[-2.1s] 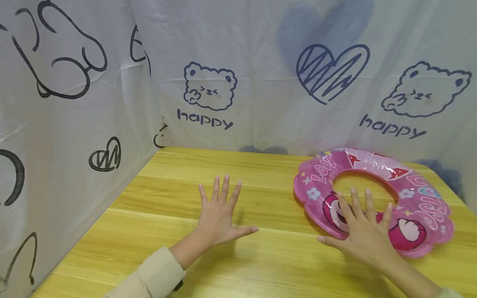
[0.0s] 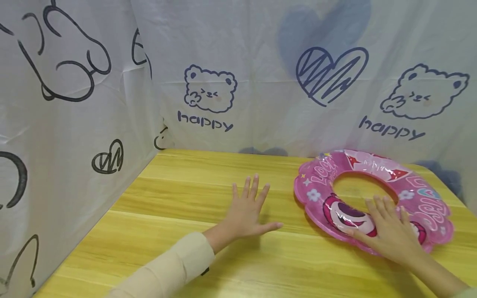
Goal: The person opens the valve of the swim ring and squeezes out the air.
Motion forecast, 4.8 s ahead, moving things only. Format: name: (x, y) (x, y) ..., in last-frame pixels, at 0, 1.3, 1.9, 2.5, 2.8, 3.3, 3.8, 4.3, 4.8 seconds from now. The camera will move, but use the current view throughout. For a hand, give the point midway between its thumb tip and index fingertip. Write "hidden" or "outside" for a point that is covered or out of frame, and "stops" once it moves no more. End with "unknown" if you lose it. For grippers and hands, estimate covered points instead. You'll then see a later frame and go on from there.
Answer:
pink inflatable swim ring: (372, 202) (372, 202) (360, 204) (347, 206) (343, 206) (335, 207) (328, 209) (318, 209) (313, 210)
left hand: (271, 200) (309, 198) unknown
right hand: (349, 211) (344, 219) (335, 222) (328, 225) (329, 227) (333, 217) (336, 214) (339, 209) (340, 207)

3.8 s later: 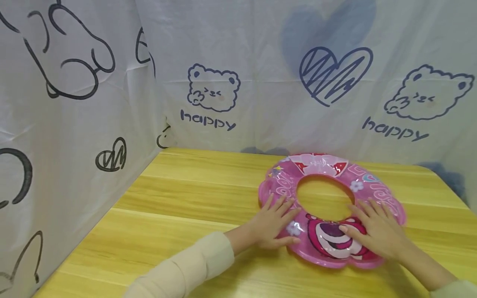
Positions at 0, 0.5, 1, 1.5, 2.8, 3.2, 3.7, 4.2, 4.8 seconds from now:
pink inflatable swim ring: (329, 209) (320, 208) (314, 210) (310, 216) (298, 221) stops
left hand: (295, 219) (293, 227) (292, 233) (284, 239) (258, 234) (251, 214) (241, 184) (237, 180) (241, 183)
right hand: (338, 214) (340, 209) (341, 207) (339, 205) (327, 204) unknown

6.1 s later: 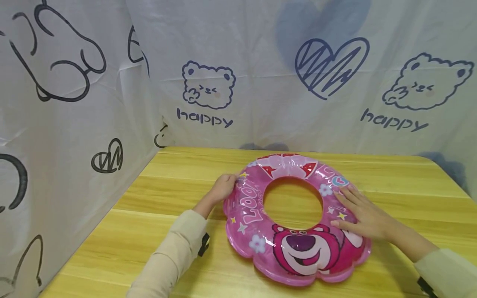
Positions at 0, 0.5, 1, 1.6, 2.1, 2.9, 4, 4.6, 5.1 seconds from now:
pink inflatable swim ring: (297, 216) (297, 216) (298, 215) (297, 217) (297, 217) (298, 218) (307, 215) stops
left hand: (237, 178) (234, 180) (234, 183) (232, 184) (231, 184) (239, 184) (239, 187) (243, 188) (245, 190)

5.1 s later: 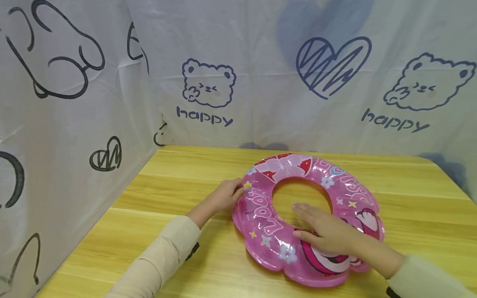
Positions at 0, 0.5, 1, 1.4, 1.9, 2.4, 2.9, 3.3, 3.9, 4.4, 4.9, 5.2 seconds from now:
left hand: (244, 189) (242, 186) (237, 183) (237, 182) (238, 181) (252, 191) (273, 214) (282, 225) (281, 223) (280, 216) unknown
right hand: (288, 216) (279, 229) (279, 231) (277, 231) (277, 230) (282, 229) (298, 228) (309, 226) (309, 223) (304, 218) (305, 221) (304, 223)

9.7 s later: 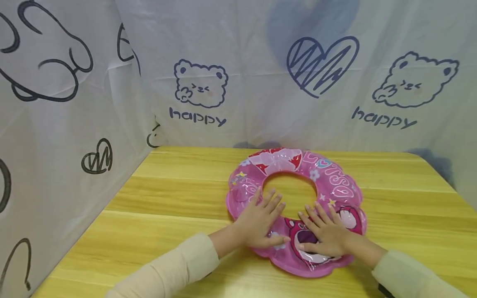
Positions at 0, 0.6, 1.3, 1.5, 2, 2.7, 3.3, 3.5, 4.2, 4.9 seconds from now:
left hand: (283, 217) (289, 229) (287, 232) unknown
right hand: (294, 224) (294, 225) (294, 224) (294, 224) (294, 221) (298, 229) (304, 224) (303, 224) (302, 228) (301, 230)

